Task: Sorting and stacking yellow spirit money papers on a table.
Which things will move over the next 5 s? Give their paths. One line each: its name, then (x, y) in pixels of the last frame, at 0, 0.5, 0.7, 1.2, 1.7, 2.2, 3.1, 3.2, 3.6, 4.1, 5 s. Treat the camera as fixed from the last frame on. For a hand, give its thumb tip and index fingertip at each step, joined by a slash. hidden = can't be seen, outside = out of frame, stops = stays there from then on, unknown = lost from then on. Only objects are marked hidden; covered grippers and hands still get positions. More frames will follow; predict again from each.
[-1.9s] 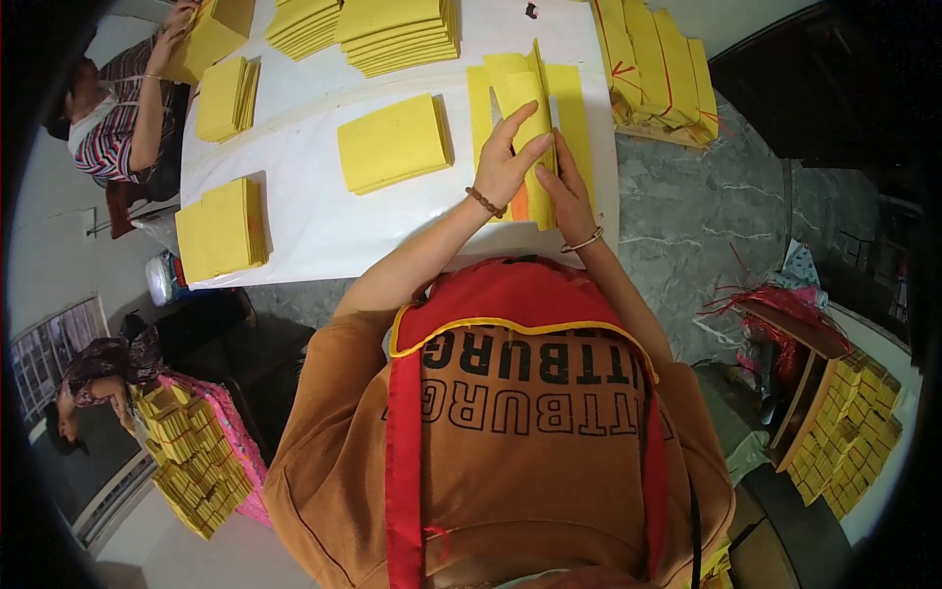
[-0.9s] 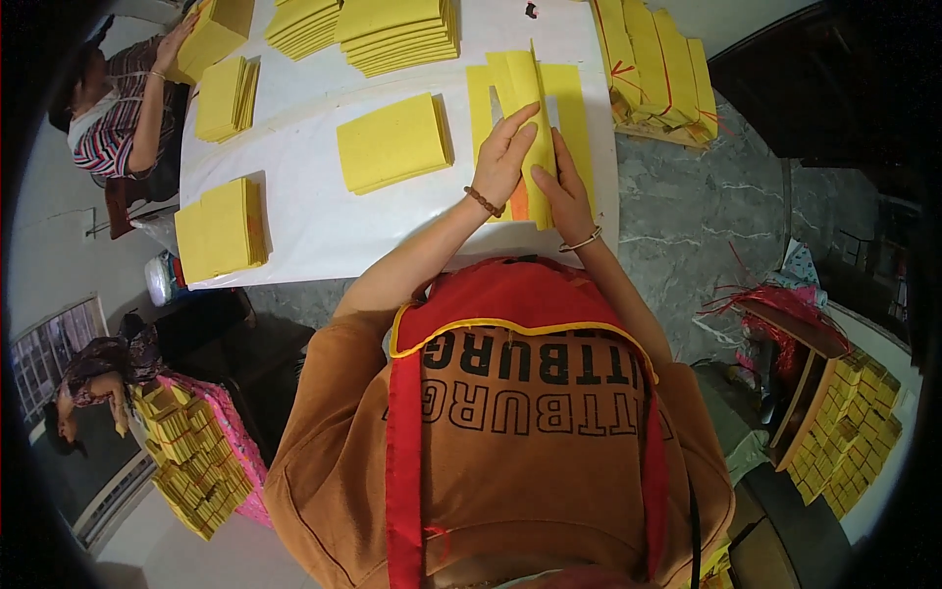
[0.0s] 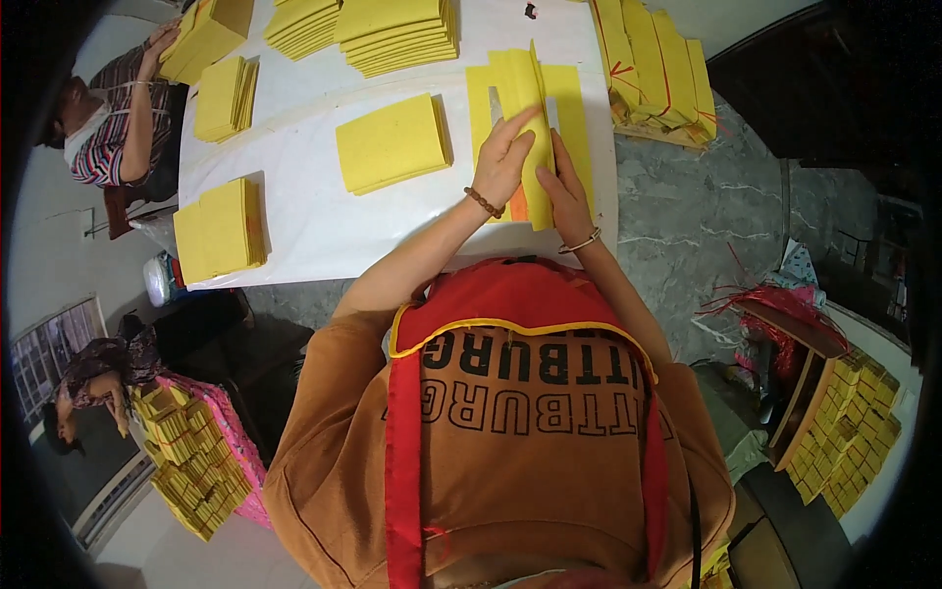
bunch of yellow foil papers with orange stripe: (525, 130) (527, 130) (527, 130) (520, 140) (488, 142) (447, 139) (468, 139) (475, 138) (504, 135) (492, 139) (493, 139)
left hand: (534, 133)/(530, 105) (544, 138)/(536, 111) (533, 135)/(531, 120) (514, 136)/(510, 133) (475, 139)/(474, 133) (416, 131)/(400, 90) (451, 148)/(426, 82) (465, 149)/(440, 84) (501, 138)/(505, 132) (472, 132)/(489, 136) (469, 127)/(489, 130)
right hand: (541, 167)/(551, 132) (547, 164)/(554, 131) (554, 162)/(555, 131) (579, 152)/(560, 135) (528, 190)/(538, 152) (496, 212)/(498, 166) (509, 183)/(494, 156) (511, 178)/(494, 151) (540, 145)/(506, 134) (550, 150)/(515, 144) (565, 144)/(523, 137)

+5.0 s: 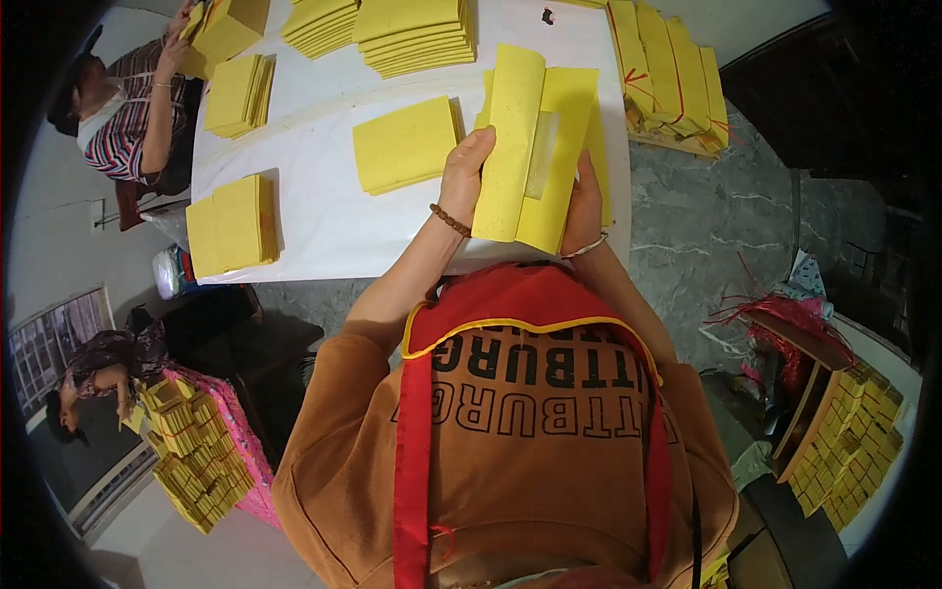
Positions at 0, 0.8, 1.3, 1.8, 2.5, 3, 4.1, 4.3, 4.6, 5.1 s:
bunch of yellow foil papers with orange stripe: (511, 143) (510, 143) (496, 139) (453, 126) (399, 137) (268, 206) (311, 252) stops
yellow paper sheet with silver foil square: hidden hidden hidden hidden hidden hidden (456, 201) (431, 220) (374, 251) (330, 278)
yellow paper sheet with silver foil square: (552, 156) (552, 161) (543, 161) (538, 159) (604, 149) (674, 158) (524, 140) (510, 149) (493, 161) (507, 152)
left hand: (487, 130)/(507, 134) (489, 131)/(510, 136) (480, 130)/(492, 130) (425, 112)/(439, 108) (347, 141)/(362, 130) (288, 231)/(285, 222) (477, 208)/(476, 175) (448, 206)/(464, 193) (430, 206)/(440, 191) (347, 228)/(349, 214)
right hand: (581, 150)/(539, 142) (562, 160)/(531, 152) (559, 165)/(539, 157) (569, 166)/(567, 143) (636, 177)/(649, 139) (667, 157)/(639, 120) (529, 162)/(522, 120) (522, 164)/(514, 122) (524, 147)/(517, 126) (555, 139)/(549, 121)

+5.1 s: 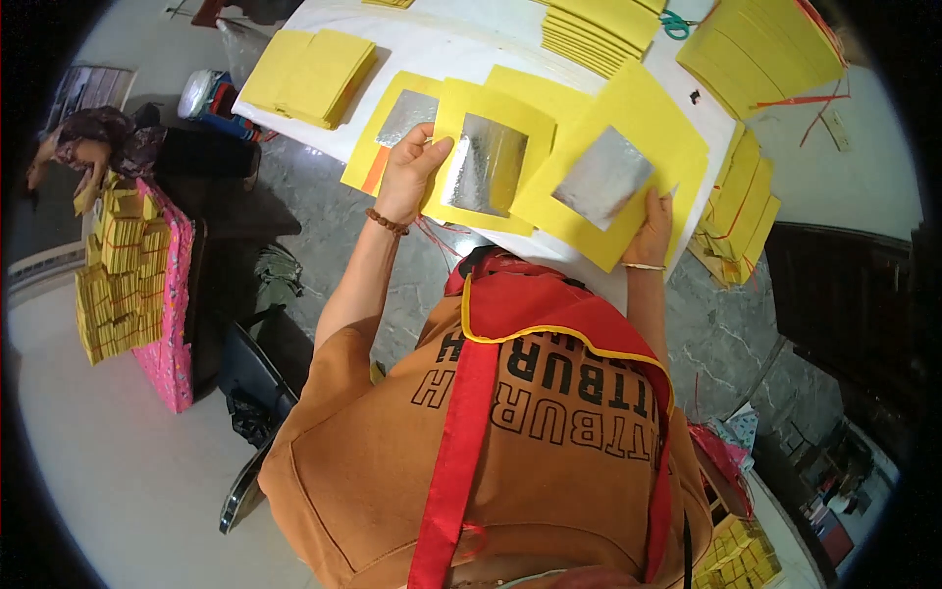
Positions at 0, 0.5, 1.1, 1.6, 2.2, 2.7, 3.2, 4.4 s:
bunch of yellow foil papers with orange stripe: (397, 130) (397, 130) (404, 138) (398, 142) (427, 170) (465, 183) (459, 190) (653, 189)
yellow paper sheet with silver foil square: (489, 162) (450, 207) (464, 205) (464, 205) (464, 205) hidden hidden hidden
yellow paper sheet with silver foil square: (606, 174) (594, 183) (613, 191) (608, 193) (610, 189) (605, 187) (608, 191) (633, 231)
left hand: (446, 141)/(454, 130) (433, 187)/(437, 176) (369, 171)/(342, 157) (350, 167)/(346, 164) (408, 223)/(400, 212) (433, 225)/(423, 221) (427, 236)/(420, 223) (537, 188)/(531, 174)
right hand: (651, 190)/(654, 174) (645, 188)/(668, 165) (665, 197)/(678, 175) (654, 196)/(667, 174) (656, 189)/(667, 167) (654, 187)/(661, 165) (656, 189)/(664, 169) (655, 210)/(656, 195)

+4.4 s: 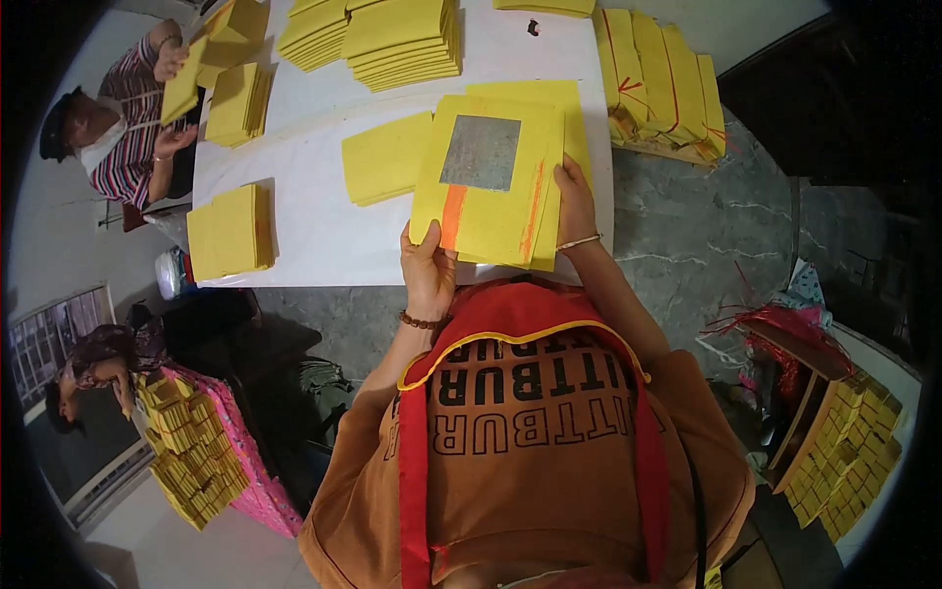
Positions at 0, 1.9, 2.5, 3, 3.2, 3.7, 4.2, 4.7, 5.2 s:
bunch of yellow foil papers with orange stripe: (487, 177) (563, 169) (554, 144) (548, 144) (547, 145) (553, 121) (540, 125) (554, 117) (547, 162)
left hand: (432, 223)/(424, 212) (503, 173)/(493, 112) (489, 155)/(463, 107) (485, 150)/(454, 96) (485, 136)/(484, 75) (509, 109)/(519, 91) (513, 155)/(506, 125) (505, 137)/(505, 113) (509, 185)/(514, 159)
right hand: (553, 166)/(548, 150) (611, 164)/(633, 129) (616, 160)/(632, 134) (609, 162)/(621, 138) (607, 158)/(618, 136) (614, 166)/(660, 133) (569, 168)/(579, 138) (571, 151)/(572, 135) (580, 194)/(570, 181)

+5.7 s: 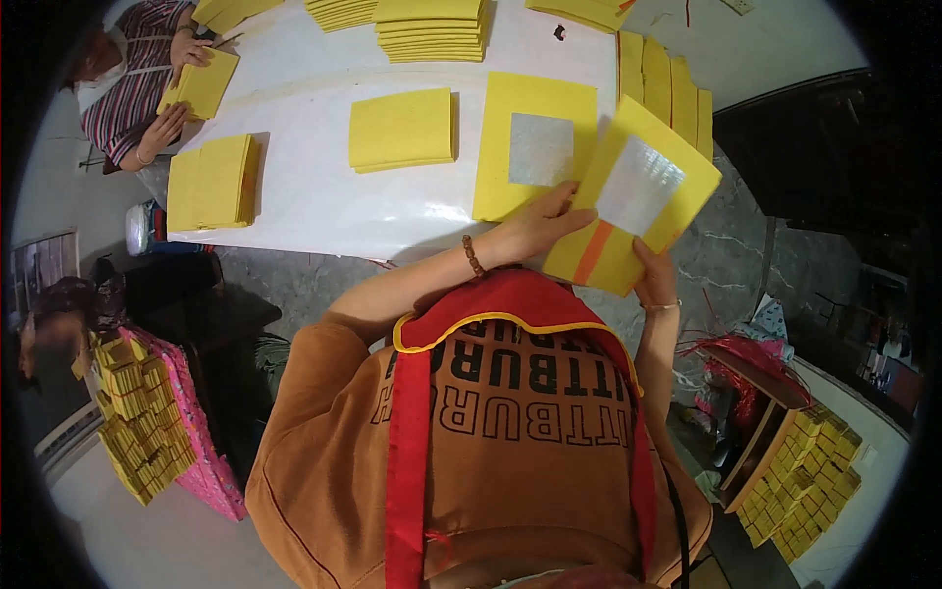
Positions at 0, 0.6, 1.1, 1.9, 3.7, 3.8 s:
bunch of yellow foil papers with orange stripe: (630, 199) (447, 104) (472, 113) (480, 115) (436, 95) (436, 95)
left hand: (589, 220)/(591, 200) (427, 147)/(432, 129) (454, 158)/(465, 139) (461, 155)/(469, 140) (425, 146)/(437, 130) (424, 147)/(436, 129)
right hand: (636, 238)/(635, 220) (591, 198)/(596, 182) (583, 195)/(591, 175) (586, 203)/(589, 183) (576, 197)/(594, 170) (577, 196)/(592, 170)

